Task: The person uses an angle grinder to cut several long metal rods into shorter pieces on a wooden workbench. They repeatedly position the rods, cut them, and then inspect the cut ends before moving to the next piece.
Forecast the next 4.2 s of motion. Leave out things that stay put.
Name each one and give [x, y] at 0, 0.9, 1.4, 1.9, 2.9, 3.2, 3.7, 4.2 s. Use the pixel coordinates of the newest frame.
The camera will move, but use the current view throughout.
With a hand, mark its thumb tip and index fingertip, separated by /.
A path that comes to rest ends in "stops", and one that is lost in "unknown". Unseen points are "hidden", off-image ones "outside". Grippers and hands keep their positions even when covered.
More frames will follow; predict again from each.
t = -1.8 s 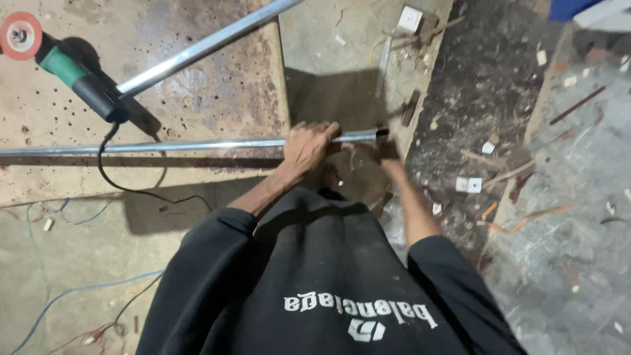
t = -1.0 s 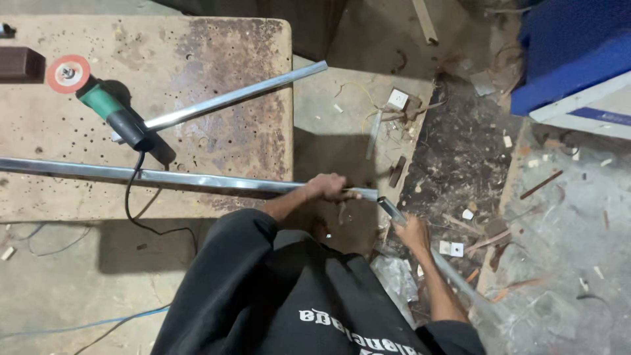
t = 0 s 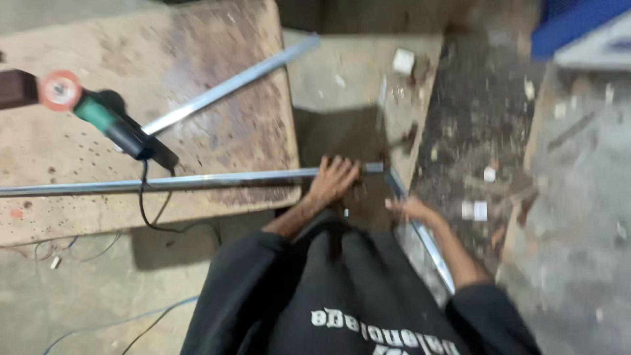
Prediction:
green angle grinder with orange disc: [99, 115] [99, 115] [99, 115] [99, 115] [113, 151] [167, 144] [335, 154] [434, 160]
long steel tube: [187, 181] [198, 171] [131, 173] [131, 173] [128, 188] [137, 196] [151, 220] [151, 220]
short steel tube: [427, 240] [435, 188] [389, 153] [348, 123] [242, 128] stops
left hand: [351, 178]/[361, 159] [350, 163]/[338, 151] [388, 163]/[376, 122] [328, 123]/[328, 102] [158, 184]/[153, 173] [205, 184]/[194, 164] [337, 216]/[344, 173] [359, 209]/[352, 185]
right hand: [384, 203]/[395, 209] [421, 182]/[427, 186] unknown

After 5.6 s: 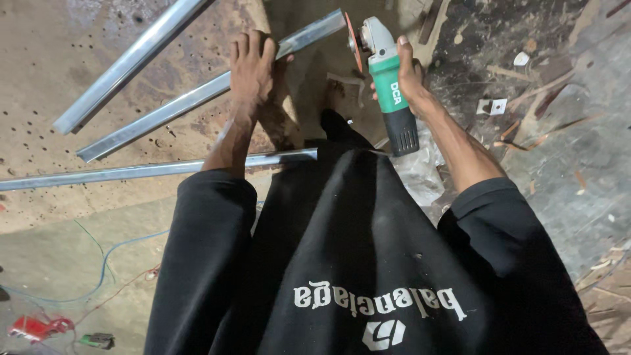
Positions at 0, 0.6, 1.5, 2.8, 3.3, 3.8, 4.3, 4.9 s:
green angle grinder with orange disc: [388, 84] [396, 79] [411, 66] [426, 59] [426, 70] [426, 80] [416, 63] [421, 79]
left hand: [292, 55]/[271, 44] [289, 53]/[282, 36] [301, 44]/[285, 33] [330, 43]/[305, 25] [327, 41]/[302, 27] [306, 22]/[294, 17] [309, 26]/[297, 22] [309, 21]/[299, 18]
right hand: [406, 38]/[373, 68] [415, 33]/[381, 64] [423, 16]/[395, 53] [440, 1]/[407, 40] [438, 18]/[409, 52] [447, 32]/[411, 63] [431, 10]/[400, 45] [442, 34]/[408, 67]

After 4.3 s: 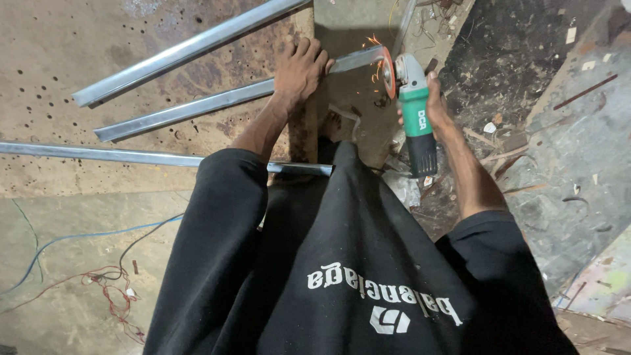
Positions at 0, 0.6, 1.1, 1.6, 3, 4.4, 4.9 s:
green angle grinder with orange disc: [415, 113] [415, 128] [471, 137] [493, 118] [161, 104] [44, 87] [53, 80]
left hand: [332, 62]/[322, 56] [333, 57]/[324, 52] [311, 99]/[312, 81] [295, 128]/[295, 115] [225, 124]/[218, 108] [146, 88]/[159, 76] [149, 80]/[160, 63]
right hand: [435, 73]/[403, 95] [439, 94]/[406, 115] [497, 82]/[456, 82] [558, 99]/[510, 83] outside/[172, 41] [105, 66]/[126, 56] [102, 57]/[117, 32]

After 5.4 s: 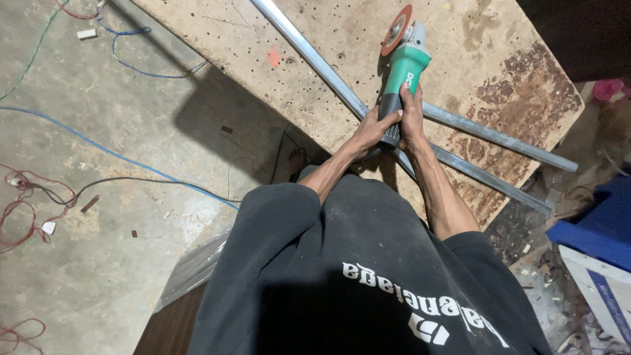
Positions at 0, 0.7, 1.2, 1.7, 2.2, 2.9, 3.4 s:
green angle grinder with orange disc: [404, 75] [403, 75] [345, 52] [332, 43] [346, 42] stops
short steel tube: [468, 168] [468, 168] [468, 168] [471, 171] [560, 172] outside outside
short steel tube: [485, 131] [485, 131] [485, 131] [485, 131] [491, 136] outside outside
left hand: [401, 112]/[399, 109] [401, 113]/[398, 110] [347, 105]/[329, 94] [325, 90]/[296, 69] [381, 104]/[390, 78] [495, 10]/[479, 13] outside/[622, 37]
right hand: [405, 83]/[408, 74] [404, 84]/[405, 74] [434, 153]/[449, 139] [428, 166]/[438, 149] [514, 184]/[527, 172] [624, 261]/[620, 253] outside

